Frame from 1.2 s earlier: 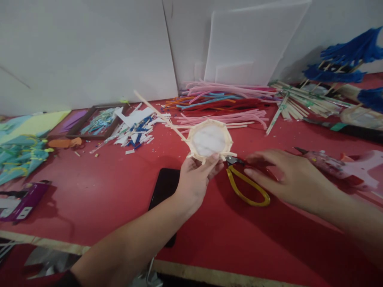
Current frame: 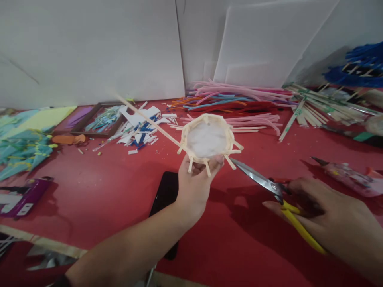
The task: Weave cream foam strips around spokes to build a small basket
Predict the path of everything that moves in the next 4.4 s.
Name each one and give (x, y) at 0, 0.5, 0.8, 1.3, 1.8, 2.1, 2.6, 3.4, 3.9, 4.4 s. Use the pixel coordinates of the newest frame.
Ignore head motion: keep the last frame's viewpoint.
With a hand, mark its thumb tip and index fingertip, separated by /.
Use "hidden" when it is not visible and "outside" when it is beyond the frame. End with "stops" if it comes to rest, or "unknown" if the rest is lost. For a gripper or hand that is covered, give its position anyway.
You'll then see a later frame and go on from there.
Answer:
small woven cream basket: (207, 140) (205, 142) (207, 143) (215, 145) (217, 147) (216, 148) (216, 148) (199, 143) (217, 148) (254, 164)
yellow-handled scissors: (285, 198) (285, 192) (285, 192) (290, 187) (293, 187) (291, 192) (289, 198) (281, 205) (275, 210) (275, 210)
left hand: (229, 156)/(211, 155) (225, 156)/(210, 146) (228, 159)/(210, 143) (233, 161)/(217, 149) (238, 164)/(222, 146) (237, 161)/(220, 146) (236, 162)/(224, 149) (216, 151)/(205, 150) (231, 159)/(219, 153) (261, 182)/(241, 175)
right hand: (267, 204)/(285, 198) (269, 199)/(291, 194) (273, 193)/(293, 194) (281, 191)/(301, 188) (284, 188)/(303, 190) (288, 194)/(296, 196) (285, 196)/(289, 202) unknown

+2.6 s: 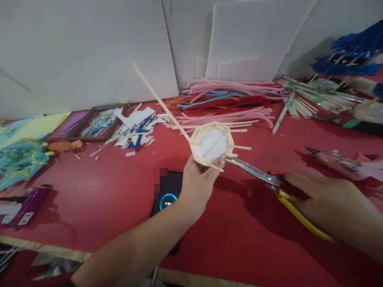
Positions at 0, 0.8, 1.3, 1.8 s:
small woven cream basket: (212, 144) (195, 141) (212, 144) (246, 157)
yellow-handled scissors: (281, 187) (274, 193) (268, 199) (268, 199)
left hand: (231, 157)/(220, 145) (212, 147)/(201, 147) (226, 154)/(215, 149) (253, 173)/(236, 169)

